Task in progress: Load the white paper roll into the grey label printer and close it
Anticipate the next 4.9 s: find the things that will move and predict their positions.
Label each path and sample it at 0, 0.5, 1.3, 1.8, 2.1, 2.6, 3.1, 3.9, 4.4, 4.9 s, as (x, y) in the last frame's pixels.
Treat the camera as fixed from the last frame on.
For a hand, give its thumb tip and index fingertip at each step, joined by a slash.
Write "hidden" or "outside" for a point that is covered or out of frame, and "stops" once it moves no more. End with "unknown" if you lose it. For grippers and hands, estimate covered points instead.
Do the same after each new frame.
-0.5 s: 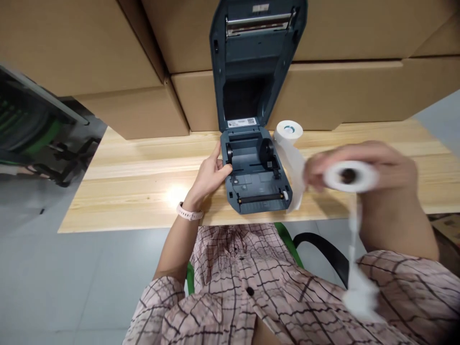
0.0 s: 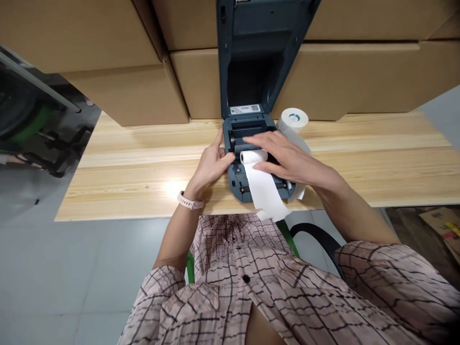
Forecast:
grey label printer's hinged lid: (259, 48) (259, 48) (259, 48) (259, 48) (259, 48) (259, 48) (276, 105) (258, 149) (260, 149) (263, 148)
left hand: (233, 156)/(229, 127) (234, 155)/(228, 127) (243, 151)/(226, 126) (243, 149)/(225, 125) (241, 150)/(221, 124) (275, 215)/(285, 185) (264, 233)/(280, 215) (249, 171)/(232, 146) (247, 174)/(231, 148) (272, 206)/(274, 228)
right hand: (253, 164)/(241, 143) (259, 199)/(252, 183) (257, 199)/(249, 183) (257, 199)/(250, 183) (258, 199)/(250, 182) (355, 85)/(320, 78) (309, 114)/(279, 78) (289, 173)/(288, 141) unknown

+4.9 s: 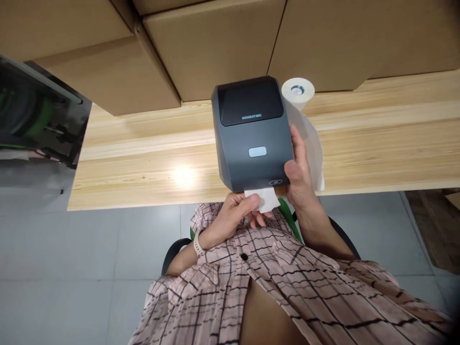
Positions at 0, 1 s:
left hand: (261, 196)/(266, 217) (238, 190)/(211, 152)
right hand: (285, 164)/(287, 126) (292, 174)/(288, 121)

